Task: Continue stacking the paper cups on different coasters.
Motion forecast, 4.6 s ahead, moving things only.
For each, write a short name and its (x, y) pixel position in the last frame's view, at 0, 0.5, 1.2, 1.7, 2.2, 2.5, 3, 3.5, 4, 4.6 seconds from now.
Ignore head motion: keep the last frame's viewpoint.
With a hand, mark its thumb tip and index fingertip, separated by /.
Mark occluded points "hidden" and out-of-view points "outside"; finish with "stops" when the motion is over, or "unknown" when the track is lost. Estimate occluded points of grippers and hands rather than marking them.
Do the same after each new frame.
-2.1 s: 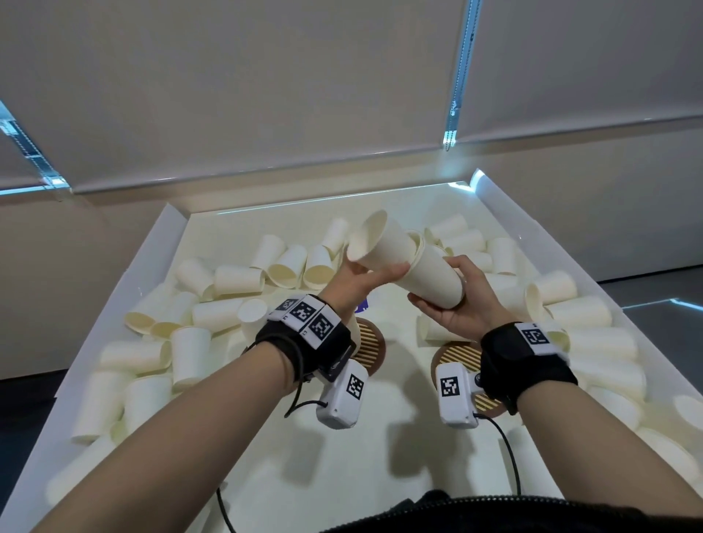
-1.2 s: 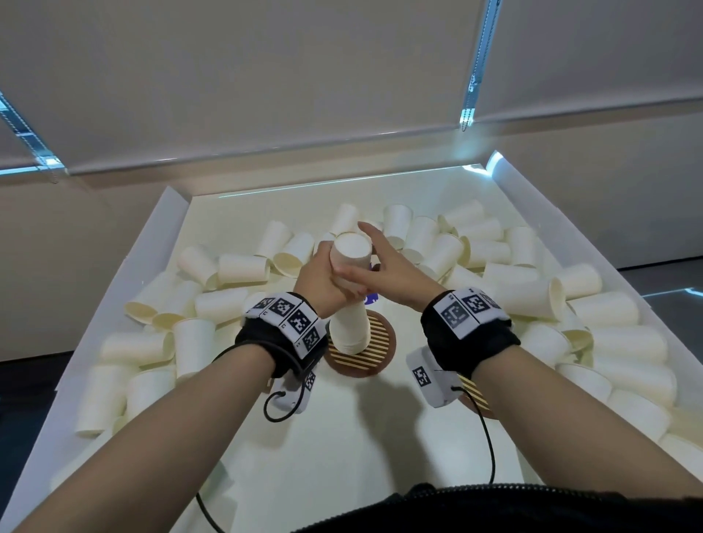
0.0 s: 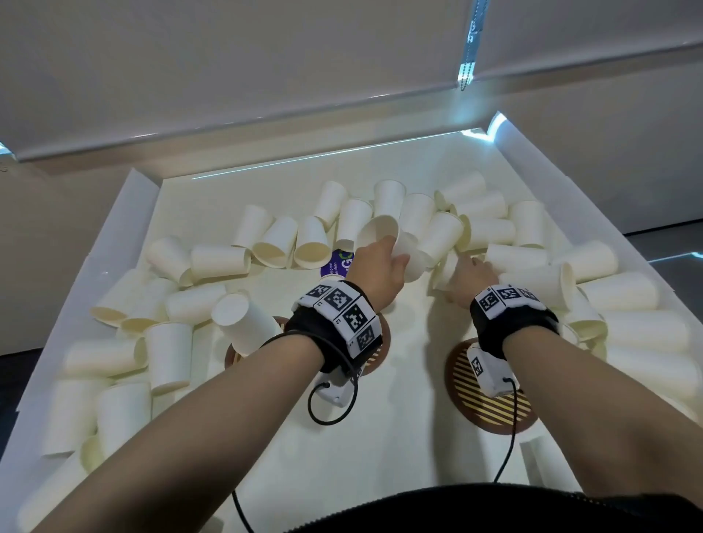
white paper cup: (387, 242) (418, 250) hidden hidden hidden hidden hidden hidden hidden hidden
white paper cup: (445, 271) (436, 266) (486, 334) (510, 370) (450, 312) (462, 314) (462, 323) (462, 323) (462, 323) hidden
round slatted wooden coaster: (491, 386) (491, 386) (491, 386) (504, 396) (459, 346) (453, 342) (452, 333) stops
white paper cup: (538, 288) (538, 288) (540, 316) (541, 332) (524, 338) (519, 327) (492, 261) (432, 250) (468, 249) (445, 304)
white paper cup: hidden hidden hidden (528, 316) (528, 316) (528, 316) (528, 316) (506, 302) (500, 282) hidden
white paper cup: (516, 258) (516, 258) (516, 258) (516, 258) (516, 258) (516, 258) (516, 258) (516, 258) (504, 268) (491, 279)
left hand: (405, 248)/(392, 251) (426, 228)/(414, 245) (491, 368)/(474, 316) (510, 396)/(506, 343) (456, 323)/(435, 293) (472, 328)/(447, 298) (506, 277)/(467, 226) (436, 232)/(400, 218) (484, 257)/(456, 215) (437, 313)/(445, 285)
right hand: (449, 291)/(463, 265) (420, 294)/(426, 253) (504, 297)/(510, 320) (525, 338)/(560, 318) (554, 325)/(549, 317) (564, 318)/(551, 320) (529, 277)/(520, 286) (515, 300)/(512, 312) (506, 245)/(478, 271) (510, 284)/(514, 291)

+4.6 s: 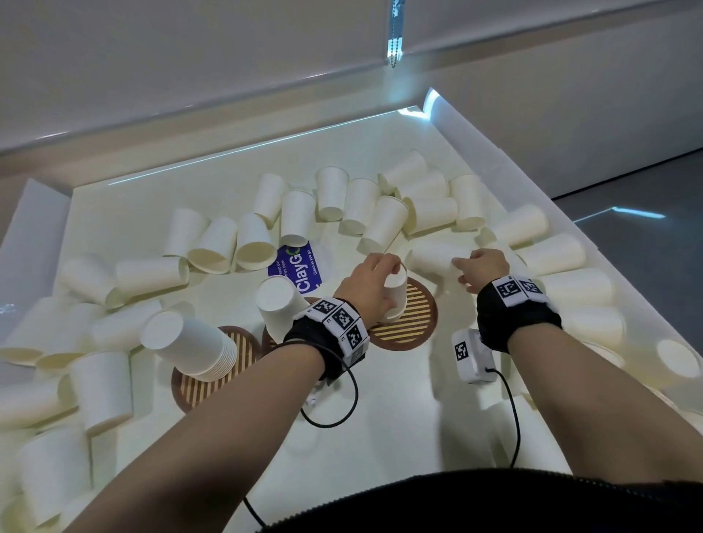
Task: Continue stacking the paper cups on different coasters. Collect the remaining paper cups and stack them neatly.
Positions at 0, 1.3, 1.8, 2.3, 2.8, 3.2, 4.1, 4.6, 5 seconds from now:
white paper cup: (437, 259) (424, 228) (392, 241) (413, 297) (397, 347) stops
white paper cup: (512, 262) (454, 259) (393, 273) hidden hidden hidden hidden hidden hidden
white paper cup: hidden hidden hidden hidden (504, 356) (488, 369) (468, 384) (468, 393) (446, 351)
white paper cup: hidden hidden hidden hidden hidden (546, 393) (460, 317) (458, 325) hidden
white paper cup: hidden hidden hidden hidden (542, 478) (542, 478) (542, 478) (497, 416) (490, 383)
left hand: (389, 300)/(394, 271) (426, 213)/(384, 194) (403, 245)/(367, 207) (418, 278)/(407, 256) (482, 326)/(455, 289) (450, 287)/(422, 278) (433, 284)/(412, 289) (442, 291)/(397, 278) (417, 244)/(392, 232)
right hand: (456, 261)/(460, 268) (469, 246)/(462, 229) (445, 280)/(455, 276) (509, 323)/(513, 327) (486, 278)/(479, 281) (552, 363)/(571, 357) (484, 371)/(516, 376) (470, 384)/(486, 380) (446, 309)/(439, 308)

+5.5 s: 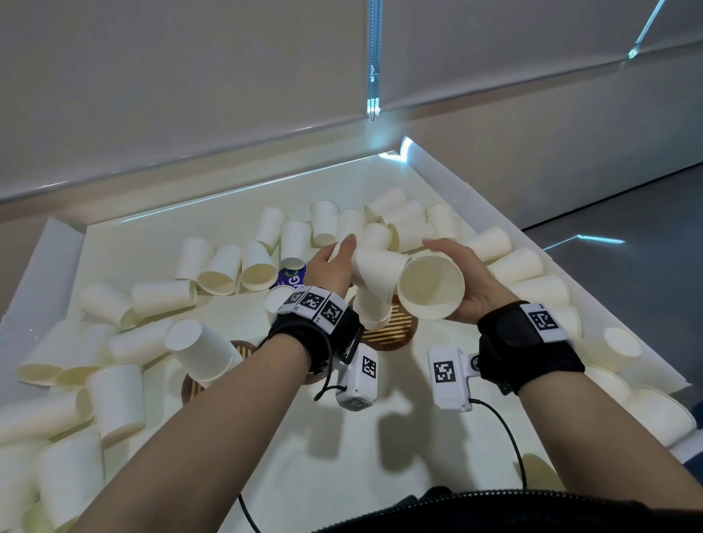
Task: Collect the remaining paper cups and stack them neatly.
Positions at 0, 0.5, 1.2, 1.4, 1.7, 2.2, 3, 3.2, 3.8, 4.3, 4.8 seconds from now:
white paper cup: (376, 270) (351, 261) (371, 257) (374, 243) (390, 292) stops
white paper cup: (431, 285) (399, 275) (394, 262) hidden hidden hidden hidden hidden hidden hidden hidden
white paper cup: (560, 323) (560, 323) (560, 323) (560, 323) (547, 324) (475, 297) (446, 270) (428, 243) (391, 244) (372, 222) (381, 249)
white paper cup: (540, 292) (540, 292) (540, 292) (540, 292) (540, 292) (540, 292) (537, 300) (513, 262) (434, 269) (421, 261) (407, 230)
left hand: (351, 233)/(344, 243) (323, 233)/(328, 255) (349, 225)/(327, 238) (381, 230)/(354, 216) (391, 292)/(383, 273) (477, 306)/(458, 278) (434, 256)/(421, 255) (408, 227)/(391, 237) (404, 260)/(373, 214) (352, 202)/(353, 228) (350, 233)/(351, 247)
right hand: (421, 244)/(412, 264) (407, 279)/(383, 248) (396, 249)/(406, 241) (462, 277)/(480, 265) (518, 318)/(560, 299) (484, 287)/(480, 281) (546, 283)/(560, 289) (528, 243)/(525, 253) (438, 248)/(433, 259) (437, 236)/(431, 250) (395, 234)/(421, 205)

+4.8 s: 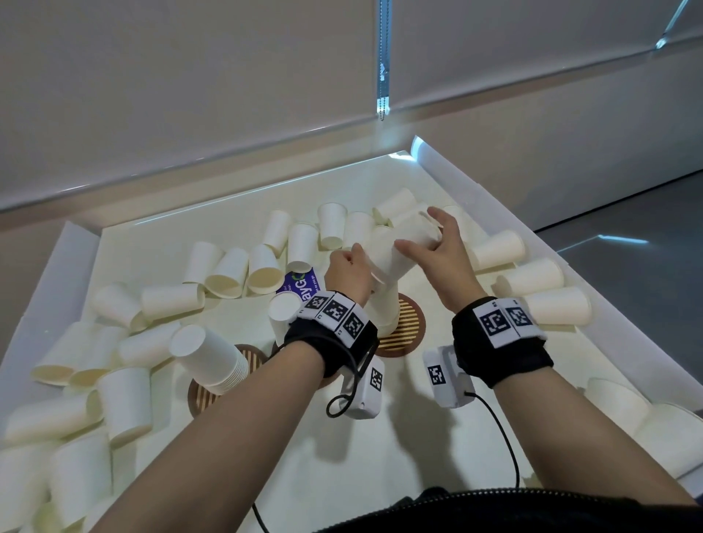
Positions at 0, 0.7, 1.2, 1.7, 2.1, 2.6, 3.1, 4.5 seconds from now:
white paper cup: (412, 236) (388, 285) (382, 290) (382, 290) (382, 290) (382, 290) (382, 290) hidden
white paper cup: (615, 403) (615, 403) (541, 366) (476, 334) (471, 327) (469, 330) (473, 330) (400, 290)
white paper cup: (670, 436) (670, 436) (670, 436) (670, 436) outside (598, 370) (495, 342) hidden
left hand: (353, 239)/(356, 252) (385, 280)/(383, 261) (453, 312)/(448, 312) (485, 350)/(456, 310) (478, 338)/(457, 291) (473, 337)/(452, 306) (482, 310)/(438, 296) (498, 402)/(490, 379)
right hand: (400, 240)/(428, 209) (446, 297)/(450, 264) (562, 370)/(565, 364) (472, 312)/(466, 311) (626, 390)/(645, 364) (580, 376)/(571, 371) (500, 322)/(484, 317) (556, 475)/(570, 469)

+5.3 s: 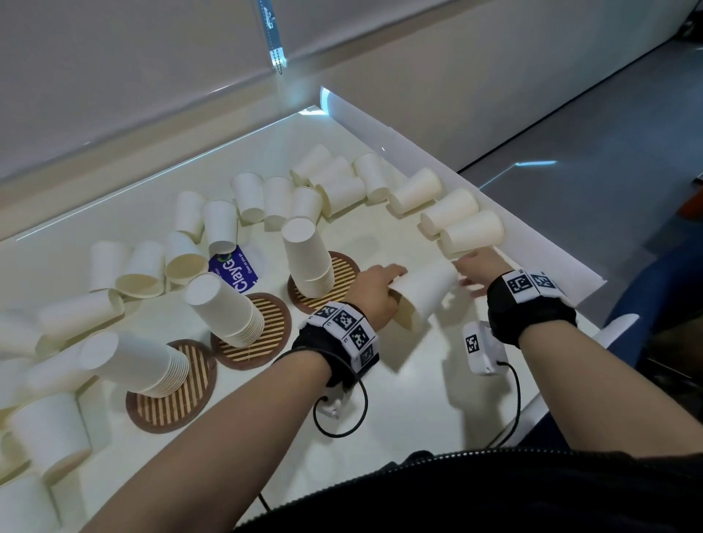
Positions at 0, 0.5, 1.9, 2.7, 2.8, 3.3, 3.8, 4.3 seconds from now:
white paper cup: (423, 291) (377, 248) (366, 177) (280, 184) (290, 201) (314, 250) (302, 229) (302, 229)
white paper cup: (472, 233) (468, 227) (415, 197) (300, 206) hidden hidden hidden hidden
white paper cup: (448, 212) (448, 212) (448, 212) (448, 212) (448, 212) (435, 205) (390, 202) (370, 185)
left hand: (394, 291)/(406, 270) (357, 265)/(384, 229) (380, 207)/(351, 179) (297, 165)/(275, 152) (310, 190)/(295, 175) (337, 223)/(323, 216) (391, 206)/(374, 182) (374, 187)/(353, 161)
right hand: (448, 269)/(454, 273) (458, 230)/(514, 217) (435, 190)/(421, 179) (388, 186)/(390, 189) (414, 199)/(427, 194) (432, 209)/(472, 195) (399, 183)/(389, 189) (403, 181)/(414, 175)

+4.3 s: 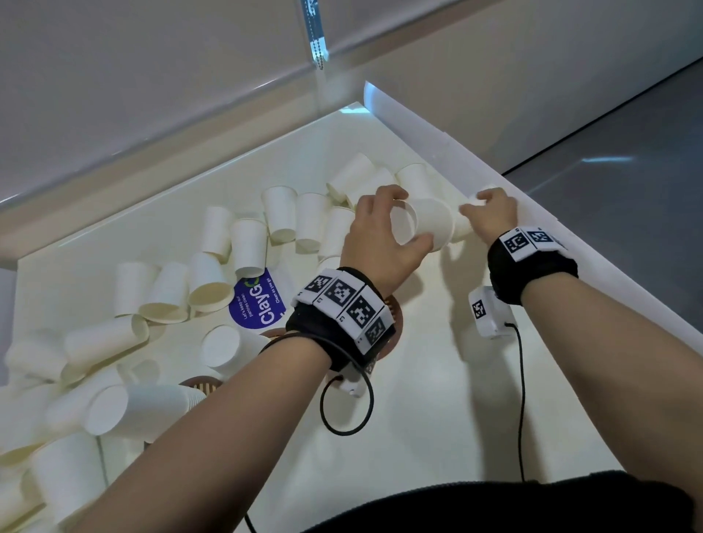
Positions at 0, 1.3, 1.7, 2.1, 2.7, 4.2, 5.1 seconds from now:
white paper cup: (423, 223) (325, 262) (356, 284) (349, 301) stops
white paper cup: (464, 220) (332, 313) hidden hidden hidden hidden hidden
white paper cup: (337, 231) (337, 231) (337, 231) (337, 231) (348, 232) (212, 317) hidden
white paper cup: (384, 218) (384, 218) (384, 218) (384, 218) (376, 221) (210, 274) (241, 353)
left hand: (429, 232)/(404, 194) (349, 245)/(314, 209) (375, 282)/(355, 248) (313, 213)/(316, 225) (341, 246)/(348, 205) (185, 289)/(194, 294) (217, 239)/(218, 240)
right hand: (460, 206)/(474, 197) (365, 276)/(362, 238) (347, 314)/(335, 260) (380, 248)/(373, 225) (380, 227)/(366, 207) (173, 314)/(184, 237) (321, 239)/(330, 223)

